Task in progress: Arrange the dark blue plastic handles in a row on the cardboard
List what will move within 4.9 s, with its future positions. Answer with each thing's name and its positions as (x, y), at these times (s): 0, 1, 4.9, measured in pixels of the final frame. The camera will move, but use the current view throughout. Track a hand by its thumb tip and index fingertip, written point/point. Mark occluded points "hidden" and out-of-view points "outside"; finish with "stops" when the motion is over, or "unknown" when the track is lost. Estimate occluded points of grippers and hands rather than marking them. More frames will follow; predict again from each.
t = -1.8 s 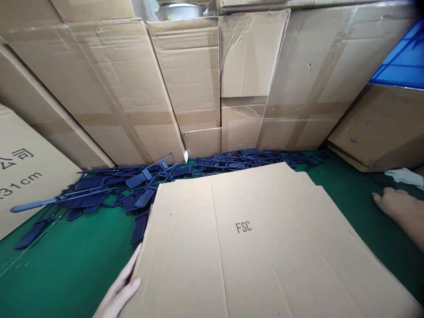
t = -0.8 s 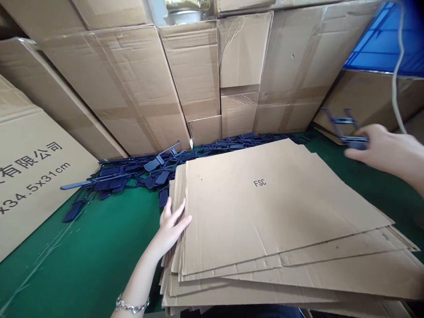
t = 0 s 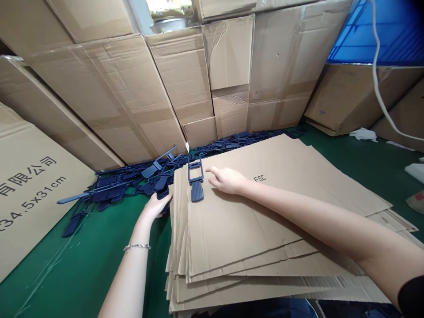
dark blue plastic handle: hidden (141, 189) (207, 174)
left hand: (173, 195)/(157, 192) (141, 209)/(140, 199) (145, 205)/(139, 195)
right hand: (211, 180)/(207, 174) (218, 176)/(213, 174) (351, 187)/(336, 185)

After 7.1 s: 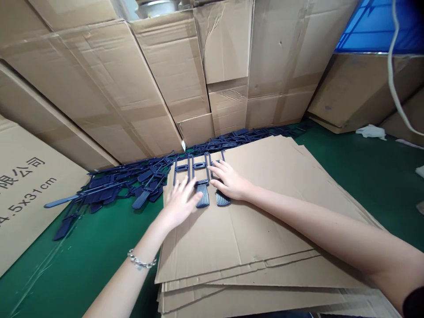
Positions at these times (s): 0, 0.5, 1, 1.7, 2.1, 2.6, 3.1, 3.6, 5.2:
dark blue plastic handle: (181, 175) (180, 184) stops
dark blue plastic handle: hidden hidden hidden (129, 170) (95, 171) (183, 169) (255, 174) (248, 176) (243, 175)
dark blue plastic handle: hidden hidden hidden (131, 165) (94, 164) (167, 175) (157, 187) (146, 202) (280, 170)
left hand: (200, 192)/(195, 178) (146, 210)/(148, 188) (151, 188)/(159, 176) (128, 176)/(127, 176) (87, 180)/(87, 177) (149, 204)/(148, 204) (149, 202)/(162, 201) (122, 215)/(149, 212) unknown
right hand: (212, 181)/(210, 167) (215, 178)/(212, 166) (217, 181)/(212, 167) (217, 178)/(212, 165) (215, 176)/(212, 163) (198, 191)/(201, 202) (258, 177)/(264, 189) (244, 180)/(244, 174) (287, 170)/(292, 165)

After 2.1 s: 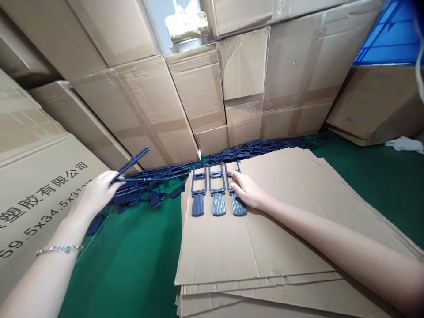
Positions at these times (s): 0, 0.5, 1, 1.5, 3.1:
dark blue plastic handle: (126, 174) (202, 176) (271, 184) (262, 185) (257, 184)
dark blue plastic handle: (125, 168) (184, 180) (175, 191) (165, 205) (297, 181)
left hand: (120, 181)/(120, 179) (172, 206)/(173, 205) (173, 204)/(183, 205) (153, 213)/(173, 213) unknown
right hand: (231, 184)/(227, 171) (217, 197)/(218, 208) (273, 188)/(280, 199) (258, 189)/(258, 183) (304, 181)/(309, 177)

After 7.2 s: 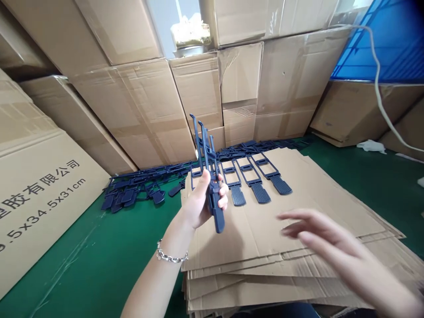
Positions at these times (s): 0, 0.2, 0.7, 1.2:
dark blue plastic handle: (213, 181) (231, 189) (317, 187) (313, 188)
dark blue plastic handle: (204, 168) (215, 170) (196, 162) (212, 174)
left hand: (204, 169)/(223, 181) (233, 192)/(226, 192) (210, 183)/(199, 166) (211, 189)/(198, 165)
right hand: (299, 235)/(284, 220) (230, 252)/(226, 233) (326, 209)/(335, 228) (313, 196)/(315, 182)

